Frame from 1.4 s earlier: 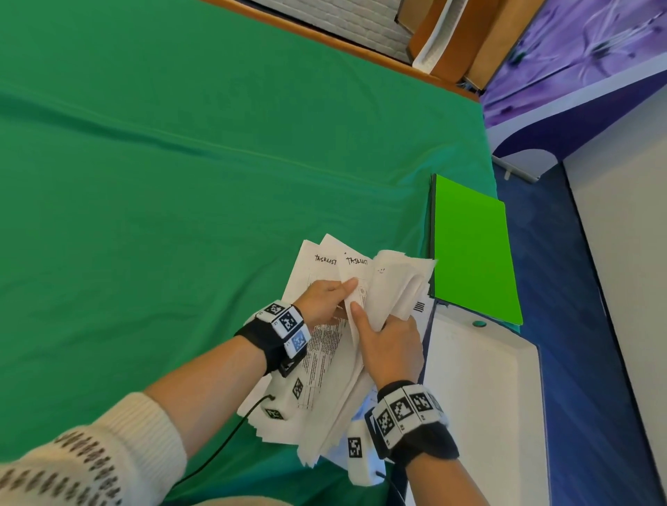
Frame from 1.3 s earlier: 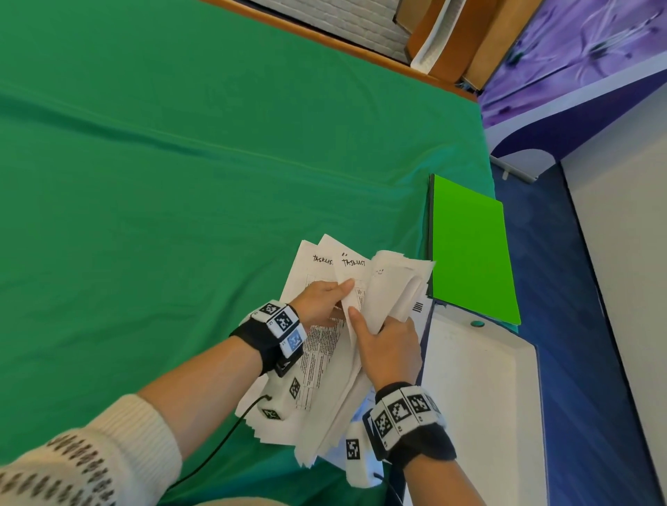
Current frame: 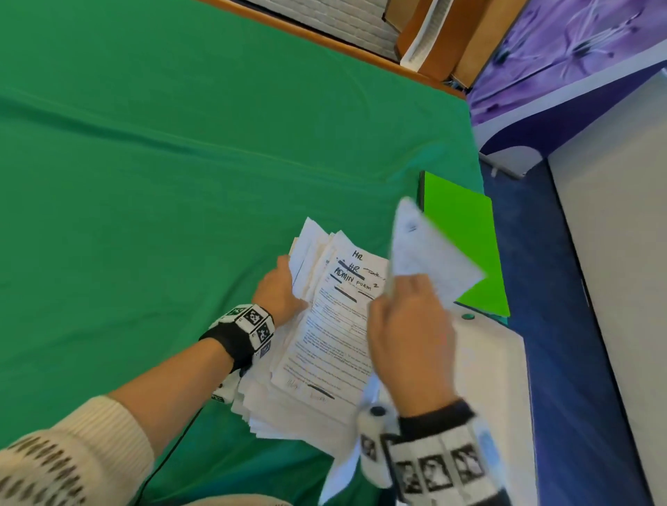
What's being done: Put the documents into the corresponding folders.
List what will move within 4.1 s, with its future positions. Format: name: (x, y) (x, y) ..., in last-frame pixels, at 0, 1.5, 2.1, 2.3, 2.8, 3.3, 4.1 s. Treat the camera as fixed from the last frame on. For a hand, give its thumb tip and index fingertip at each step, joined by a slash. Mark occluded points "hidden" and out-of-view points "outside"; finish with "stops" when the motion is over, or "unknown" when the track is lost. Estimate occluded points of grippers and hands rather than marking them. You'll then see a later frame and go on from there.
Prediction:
stack of white documents: (311, 344) (313, 348) (312, 340) (318, 349) (327, 340) (331, 342) (328, 348)
printed table sheet marked HR: (417, 282) (494, 184) (435, 244) (383, 270) (373, 371) hidden hidden
HR admin form sheet: (333, 332) (347, 346) (343, 331) (318, 338) (320, 333) (351, 327) hidden
left hand: (310, 303)/(293, 266) (320, 281)/(322, 273) (324, 274)/(327, 268) (325, 270)/(325, 261) (328, 258)/(326, 254) (317, 254)/(306, 249) (300, 280)/(284, 269)
right hand: (376, 293)/(381, 302) (540, 223)/(543, 214) (463, 259)/(458, 266) (412, 311)/(405, 304) (394, 309)/(401, 304) (417, 296)/(429, 286) (374, 324)/(385, 304)

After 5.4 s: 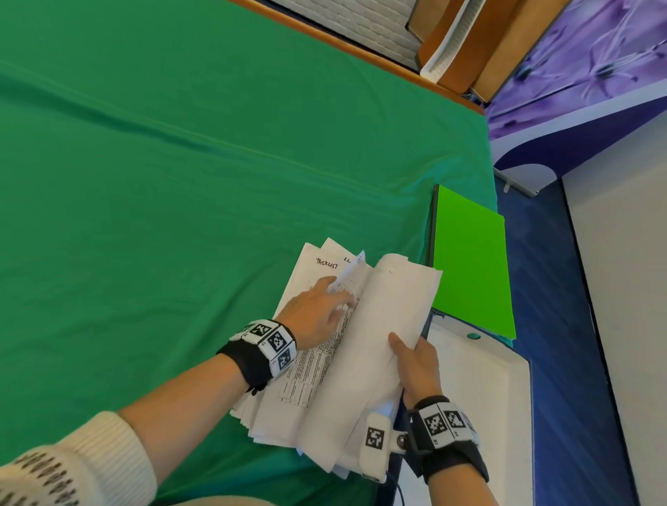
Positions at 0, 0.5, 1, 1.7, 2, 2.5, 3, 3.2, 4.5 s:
left hand: (345, 314)/(354, 306) (354, 317)/(334, 326) (336, 300)/(324, 316) (320, 291)/(320, 308) (320, 292)/(316, 310) (346, 295)/(351, 299) (371, 299)/(365, 281) (369, 295)/(359, 294) (345, 295)/(355, 312)
right hand: (390, 334)/(394, 331) (376, 311)/(370, 310) (389, 323)/(392, 315) (386, 325)/(369, 313) (384, 327)/(372, 315) (364, 320)/(371, 324) (372, 315)/(358, 319) (372, 319)/(368, 331) (374, 306)/(366, 332)

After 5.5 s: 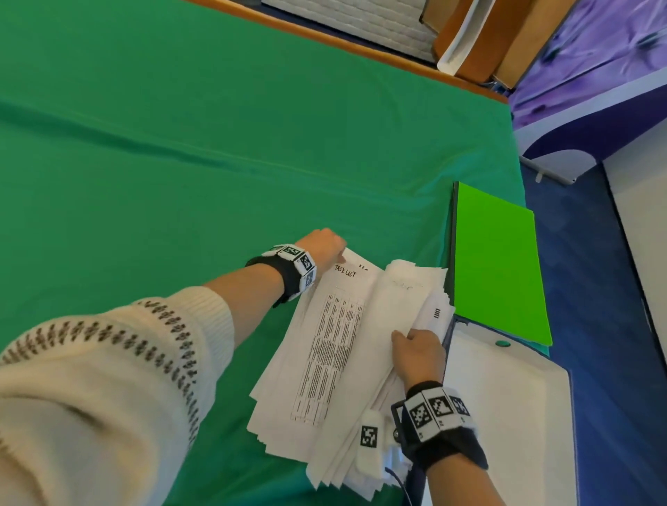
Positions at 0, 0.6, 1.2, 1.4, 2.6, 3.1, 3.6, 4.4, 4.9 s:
stack of white documents: (352, 367) (355, 366) (353, 366) (352, 367) (352, 368) (357, 365) (336, 388) (352, 367) (356, 366)
bundle of task list sheets: hidden hidden hidden hidden hidden (379, 355) (483, 291) (367, 342) hidden
left hand: (345, 256)/(333, 256) (350, 277)/(334, 277) (357, 296)/(352, 283) (330, 267)/(330, 253) (351, 298)/(347, 280) (345, 282)/(363, 306) (343, 283)/(366, 304) (345, 320)/(347, 314) (326, 297)/(329, 315)
right hand: (400, 331)/(396, 350) (399, 330)/(398, 337) (387, 331)/(392, 339) (392, 333)/(397, 342) (389, 333)/(397, 338) (376, 327)/(373, 320) (563, 286)/(549, 284) (371, 307)/(379, 322) (419, 331)/(412, 349)

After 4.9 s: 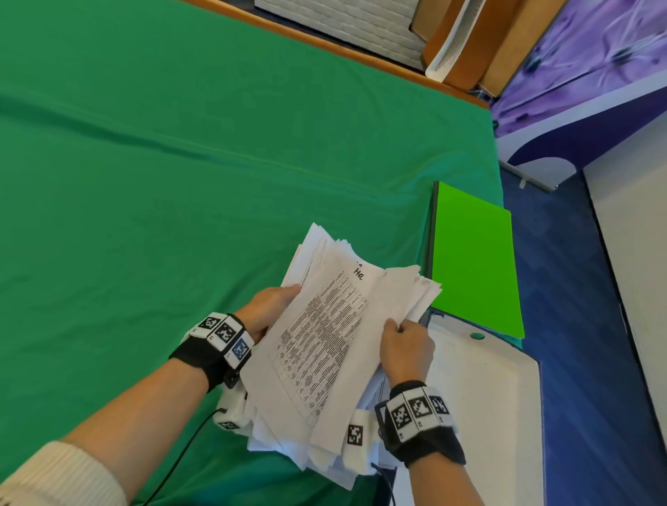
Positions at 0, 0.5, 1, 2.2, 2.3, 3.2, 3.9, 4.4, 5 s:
stack of white documents: (331, 353) (330, 352) (334, 354) (333, 355) (333, 355) (336, 363) (329, 368) (321, 365) (322, 365)
bundle of task list sheets: hidden hidden hidden hidden hidden (556, 196) (370, 241) (331, 239) (350, 265)
left hand: (303, 285)/(307, 303) (346, 327)/(334, 310) (299, 306)/(302, 303) (343, 338)/(311, 259) (350, 338)/(313, 256) (354, 355)/(307, 304) (354, 359)/(315, 311) (300, 254)/(319, 283) (342, 290)/(317, 312)
right hand: (393, 320)/(386, 337) (366, 295)/(361, 334) (394, 327)/(389, 337) (372, 313)/(369, 329) (359, 306)/(365, 327) (537, 229)/(542, 204) (363, 229)/(359, 232) (291, 252)/(320, 217) (346, 279)/(395, 255)

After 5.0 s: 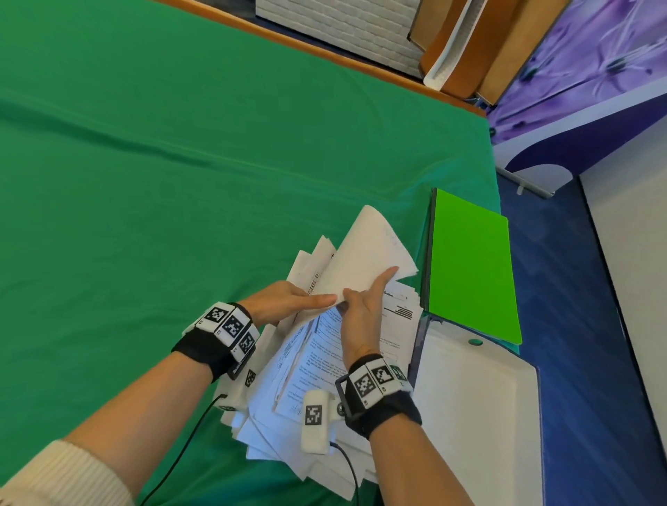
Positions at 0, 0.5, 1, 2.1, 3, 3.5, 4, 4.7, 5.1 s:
bundle of task list sheets: (349, 271) (316, 251) (322, 256) (326, 299) (328, 339) hidden hidden hidden hidden
left hand: (340, 295)/(316, 317) (309, 277)/(306, 279) (311, 289)/(313, 293) (314, 325)/(307, 328) (338, 319)/(326, 322) (348, 334)/(345, 298) (316, 323)/(320, 334) (317, 300)/(310, 286) (349, 334)/(316, 300)
right hand: (345, 285)/(393, 262) (314, 292)/(352, 288) (319, 316)/(335, 316) (330, 330)/(341, 329) (356, 341)/(360, 334) (356, 338)/(351, 333) (370, 328)/(360, 343) (378, 328)/(358, 340) (353, 338)/(350, 322)

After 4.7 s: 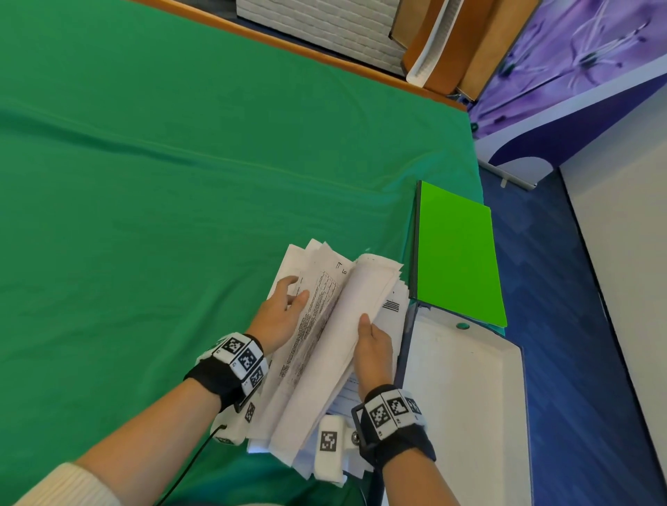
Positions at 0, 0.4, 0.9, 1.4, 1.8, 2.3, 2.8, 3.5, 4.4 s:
left hand: (307, 290)/(300, 277) (340, 320)/(307, 291) (310, 315)/(304, 294) (307, 306)/(307, 268) (347, 334)/(329, 325) (327, 315)/(317, 317) (322, 316)/(328, 322) (310, 309)/(298, 316) (320, 313)/(296, 325)
right hand: (367, 314)/(349, 327) (344, 325)/(340, 311) (347, 326)/(372, 297) (368, 335)/(353, 322) (354, 328)/(357, 312) (335, 315)/(363, 298) (361, 331)/(349, 325) (373, 335)/(364, 354) (351, 324)/(351, 327)

